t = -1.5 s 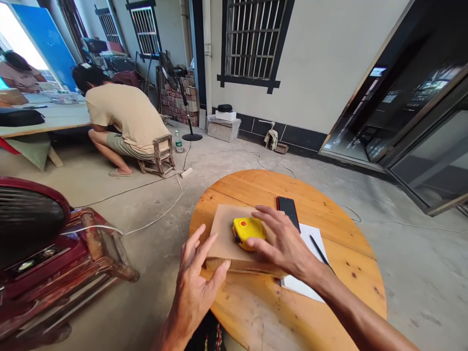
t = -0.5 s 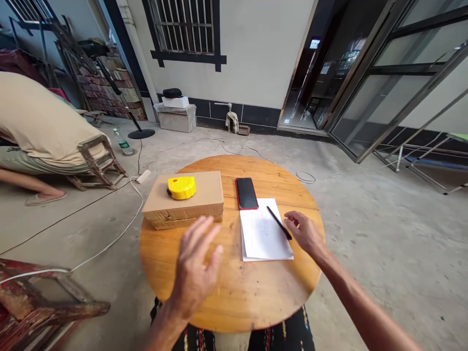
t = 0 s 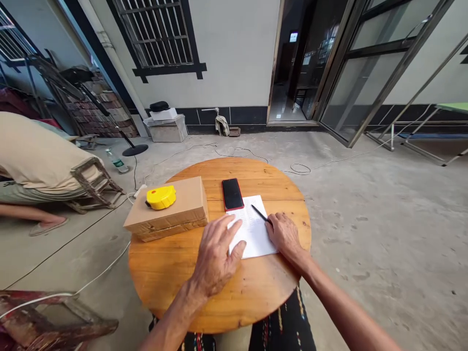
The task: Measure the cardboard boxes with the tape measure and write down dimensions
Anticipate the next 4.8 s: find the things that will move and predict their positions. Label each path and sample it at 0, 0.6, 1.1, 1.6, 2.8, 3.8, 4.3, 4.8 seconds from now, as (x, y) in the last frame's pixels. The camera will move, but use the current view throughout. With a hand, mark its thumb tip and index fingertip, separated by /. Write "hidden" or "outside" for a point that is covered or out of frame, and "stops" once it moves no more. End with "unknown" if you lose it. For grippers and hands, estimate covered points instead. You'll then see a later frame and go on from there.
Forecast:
black pen: (262, 215) (279, 227) (269, 221) (251, 218) (235, 196) (252, 229) (245, 229) (243, 229)
left hand: (241, 243)/(245, 227) (236, 259)/(243, 255) (237, 258)/(242, 253) (228, 246)/(233, 247) (228, 245)/(231, 246) (230, 244)/(231, 240) stops
right hand: (269, 224)/(268, 225) (286, 235)/(277, 225) (270, 219)/(266, 220) (239, 216)/(238, 219) (225, 197)/(225, 198) (235, 227)/(236, 234) (231, 226)/(231, 232) (229, 227)/(230, 233)

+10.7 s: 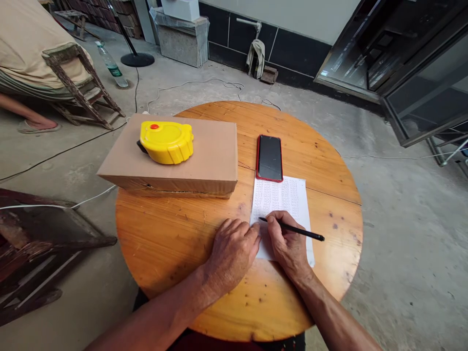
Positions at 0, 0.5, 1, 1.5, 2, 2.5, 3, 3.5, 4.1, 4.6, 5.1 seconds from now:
black pen: (292, 228) (292, 227) (300, 228) (294, 228) (293, 228) (293, 228) (303, 229) (305, 241) (297, 256) stops
left hand: (258, 235)/(260, 226) (258, 235)/(259, 227) (258, 235)/(261, 226) (258, 235)/(260, 226) (258, 234)/(260, 226) (258, 234)/(260, 227) (257, 236)/(260, 227) (255, 237)/(259, 235) (255, 236)/(259, 235) (256, 236)/(258, 235) (252, 250)/(259, 241)
right hand: (271, 218)/(267, 223) (271, 218)/(267, 224) (277, 217)/(274, 225) (273, 218)/(269, 223) (272, 218)/(268, 225) (272, 218)/(269, 226) (280, 214)/(276, 216) (306, 235)/(294, 216) (316, 255)/(299, 231) (335, 248)/(323, 241) (335, 247)/(323, 240)

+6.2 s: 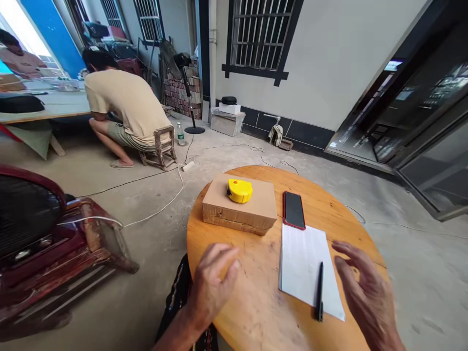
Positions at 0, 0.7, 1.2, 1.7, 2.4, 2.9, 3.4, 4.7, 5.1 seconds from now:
cardboard box: (240, 205) (241, 203) (242, 243) (259, 242) stops
yellow tape measure: (240, 190) (288, 192) (312, 267) (349, 298) outside (331, 232) (331, 235) (346, 247) (363, 285)
left hand: (233, 261)/(240, 251) (213, 202)/(212, 190) (215, 263)/(206, 245) (220, 266)/(203, 240) (219, 284)/(211, 303) (219, 201)/(210, 214) (222, 204)/(219, 209) (225, 201)/(221, 200) (218, 238)/(226, 226)
right hand: (334, 259)/(330, 248) (281, 194)/(281, 184) (322, 265)/(306, 254) (372, 309)/(336, 275) unknown

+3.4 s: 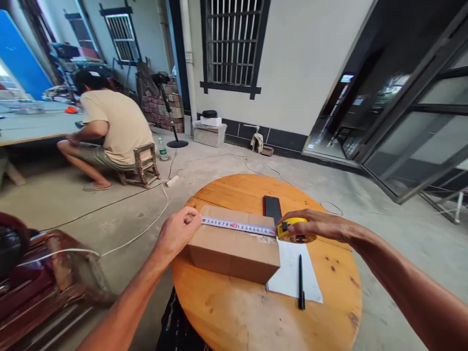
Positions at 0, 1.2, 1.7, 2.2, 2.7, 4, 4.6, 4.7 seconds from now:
cardboard box: (234, 244) (234, 244) (234, 244) (238, 240) (239, 242) (250, 239) stops
yellow tape measure: (295, 230) (307, 238) (316, 267) (295, 304) outside (206, 294) outside outside
left hand: (200, 216)/(199, 221) (203, 213)/(200, 212) (198, 249)/(203, 236) (202, 250)/(204, 239) (204, 247)/(207, 239) (213, 304)/(204, 274) outside outside
right hand: (288, 228)/(280, 227) (300, 245)/(284, 241) (305, 261)/(288, 255) unknown

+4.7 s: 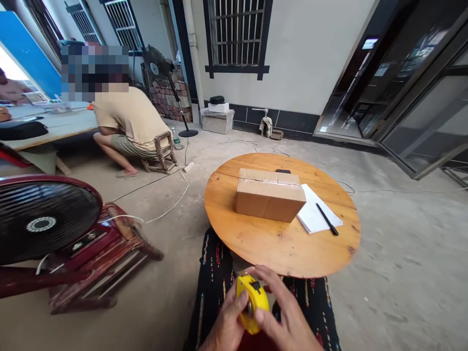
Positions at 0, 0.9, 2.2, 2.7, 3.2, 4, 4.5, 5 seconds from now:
yellow tape measure: (252, 303) outside outside outside (296, 287) (284, 227) (283, 224) (324, 230)
left hand: (245, 290)/(253, 272) (264, 339)/(270, 328) (266, 294)/(257, 293) (267, 237)/(258, 241) (246, 184)/(241, 176) (249, 194)/(251, 187) (248, 194)/(250, 187) (246, 198)/(236, 181)
right hand: (255, 309)/(253, 272) outside/(264, 334) outside outside (298, 279)/(270, 244) (300, 215)/(268, 208) (302, 216)/(269, 206) (326, 226)/(314, 209)

